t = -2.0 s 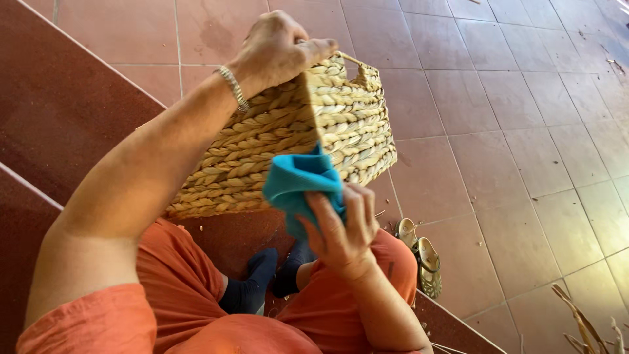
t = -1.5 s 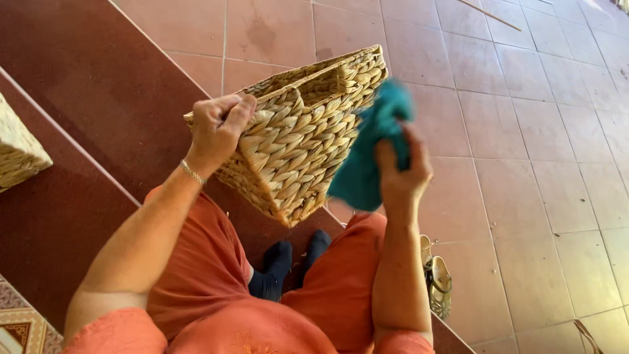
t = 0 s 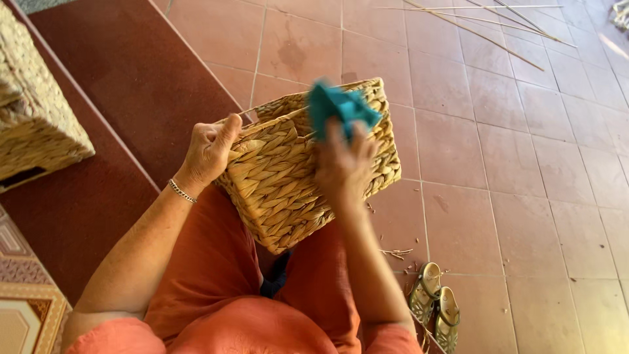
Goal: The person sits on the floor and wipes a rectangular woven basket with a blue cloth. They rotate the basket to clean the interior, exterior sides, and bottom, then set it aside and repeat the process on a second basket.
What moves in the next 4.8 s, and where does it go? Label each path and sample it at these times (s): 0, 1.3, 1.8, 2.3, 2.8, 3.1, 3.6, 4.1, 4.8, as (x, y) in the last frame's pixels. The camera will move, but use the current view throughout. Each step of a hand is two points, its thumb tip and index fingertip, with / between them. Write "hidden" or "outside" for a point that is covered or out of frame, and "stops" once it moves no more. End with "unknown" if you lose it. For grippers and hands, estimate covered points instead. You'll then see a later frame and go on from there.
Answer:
rectangular woven basket: (305, 162) (305, 149) (320, 146) (314, 148) (294, 160) (307, 149) (294, 156) (305, 150) (302, 155)
blue cloth: (339, 108) (396, 130) (296, 179) (242, 206) (385, 88) (235, 182) (371, 134) (385, 131) (370, 105)
left hand: (234, 117)/(229, 153) (244, 115)/(231, 146) (244, 123)/(227, 150) (238, 119)/(228, 151) (245, 124)/(240, 156) (217, 116)/(245, 147) (248, 129)/(238, 157) (246, 124)/(231, 154) (245, 124)/(230, 152)
right hand: (327, 138)/(334, 116) (376, 139)/(398, 122) (317, 203)/(309, 188) (276, 224)/(263, 208) (382, 112)/(388, 85) (255, 207)/(242, 194) (363, 159)/(370, 136) (376, 154)/(382, 133) (363, 127)/(369, 106)

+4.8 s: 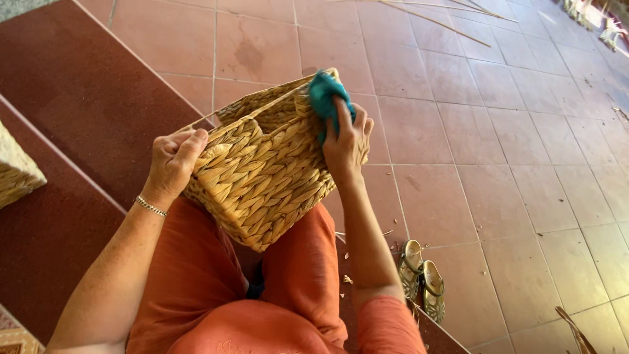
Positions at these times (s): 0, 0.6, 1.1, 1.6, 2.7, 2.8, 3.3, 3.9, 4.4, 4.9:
rectangular woven basket: (265, 157) (272, 153) (273, 141) (262, 156) (261, 171) (255, 170) (261, 166) (268, 156) (265, 159) (261, 161)
blue cloth: (329, 98) (303, 84) (242, 201) (296, 162) (314, 90) (354, 87) (274, 182) (252, 219) (317, 158) (330, 103)
left hand: (199, 133)/(187, 164) (208, 134)/(198, 164) (205, 130)/(200, 161) (202, 130)/(196, 163) (218, 146)/(218, 169) (218, 146)/(219, 169) (216, 140)/(213, 167) (212, 139)/(211, 160) (194, 136)/(183, 170) (213, 143)/(198, 174)
right hand: (325, 122)/(327, 99) (310, 114)/(304, 93) (271, 226)/(252, 209) (298, 200)/(292, 172) (329, 108)/(319, 84) (351, 106)/(355, 84) (293, 205)/(280, 186) (279, 244)/(258, 226) (319, 183)/(314, 163) (340, 120)/(339, 101)

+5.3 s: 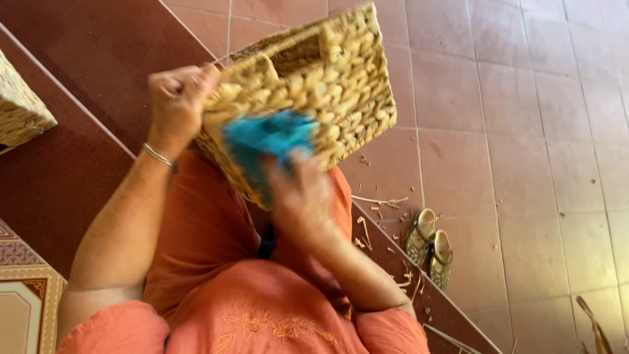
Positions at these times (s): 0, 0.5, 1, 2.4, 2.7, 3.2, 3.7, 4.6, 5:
rectangular woven basket: (295, 98) (280, 70) (268, 56) (246, 84) (235, 85) (298, 111) (280, 105) (254, 108) (256, 109)
blue cloth: (267, 143) (399, 63) (346, 62) (364, 135) (354, 144) (352, 128) (235, 85) (221, 127) (284, 60)
left hand: (206, 71)/(203, 107) (194, 15)/(183, 56) (163, 5)/(162, 36) (346, 29)/(296, 29) (352, 44)/(318, 46) (292, 45)/(270, 65) (195, 52)/(189, 79) (162, 125)/(167, 128) (177, 115)/(174, 136)
right hand: (292, 178)/(277, 153) (382, 75)/(396, 52) (344, 90)/(352, 67) (363, 135)/(360, 123) (356, 143)/(353, 130) (355, 136)/(361, 115) (240, 120)/(241, 87) (253, 156)/(229, 144) (300, 75)/(293, 55)

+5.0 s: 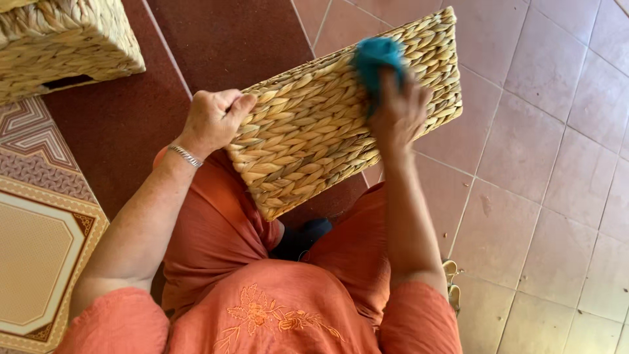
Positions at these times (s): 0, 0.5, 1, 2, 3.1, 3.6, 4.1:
blue cloth: (377, 67) (255, 159) (450, 87) (305, 77) (294, 177) (362, 128) (392, 101)
left hand: (256, 99)/(245, 116) (245, 96)/(239, 115) (252, 99)/(236, 125) (217, 85)/(218, 122) (243, 98)/(228, 121) (243, 96)/(226, 121) (252, 98)/(241, 119)
right hand: (388, 88)/(390, 66) (275, 189)/(259, 167) (432, 112)/(443, 88) (317, 120)/(302, 99) (313, 191)/(301, 178) (360, 160)/(354, 133) (400, 125)/(396, 105)

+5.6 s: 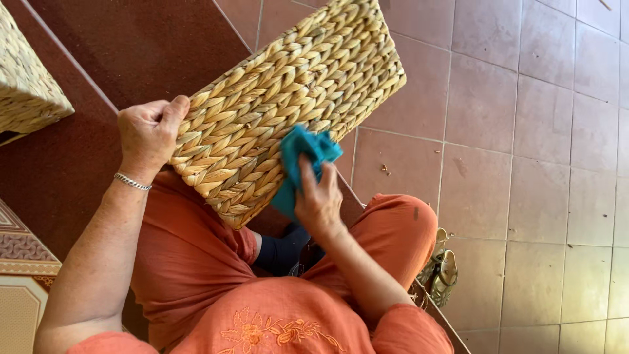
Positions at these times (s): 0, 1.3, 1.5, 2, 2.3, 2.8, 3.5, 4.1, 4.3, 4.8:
rectangular woven basket: (285, 108) (305, 124) (298, 126) (298, 123) (301, 127) (309, 137) (332, 144) (343, 147) (352, 148) (352, 147)
blue cloth: (305, 162) (324, 176) (399, 132) (276, 210) (380, 143) (297, 200) (327, 172) (375, 177) (340, 176) (352, 180)
left hand: (188, 96)/(181, 126) (289, 228)/(281, 218) (292, 227)/(284, 215) (258, 158)/(250, 147) (225, 129)/(181, 110) (230, 135)/(209, 108) (254, 151)/(227, 118) (251, 166)/(239, 121) (264, 164)/(257, 123) (255, 165)/(249, 128)
right hand: (303, 179)/(305, 152) (338, 193)/(331, 178) (398, 143)/(396, 127) (294, 226)/(279, 211) (380, 152)/(378, 135) (307, 215)/(296, 201) (318, 188)/(320, 177) (364, 181)/(376, 174) (322, 190)/(331, 182) (350, 186)/(356, 173)

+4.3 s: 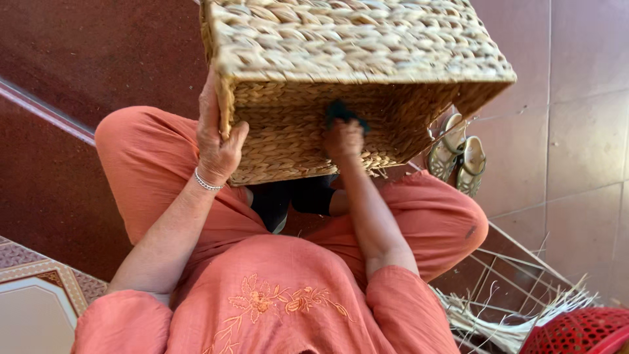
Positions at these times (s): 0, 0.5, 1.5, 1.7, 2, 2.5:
rectangular woven basket: (344, 87) (347, 84) (352, 86) (362, 83) (364, 93) (350, 74)
blue cloth: (344, 116) (357, 119) (396, 110) (321, 115) (300, 122) (259, 131)
left hand: (239, 121)/(214, 71) (233, 121)/(212, 77) (236, 125)/(215, 81) (245, 134)/(225, 85) (255, 147)/(234, 92) (260, 120)/(208, 49)
right hand: (325, 135)/(334, 123) (355, 127)/(362, 111) (380, 125)/(388, 114) (312, 136)/(316, 120) (313, 102)/(301, 92) (271, 143)/(266, 124)

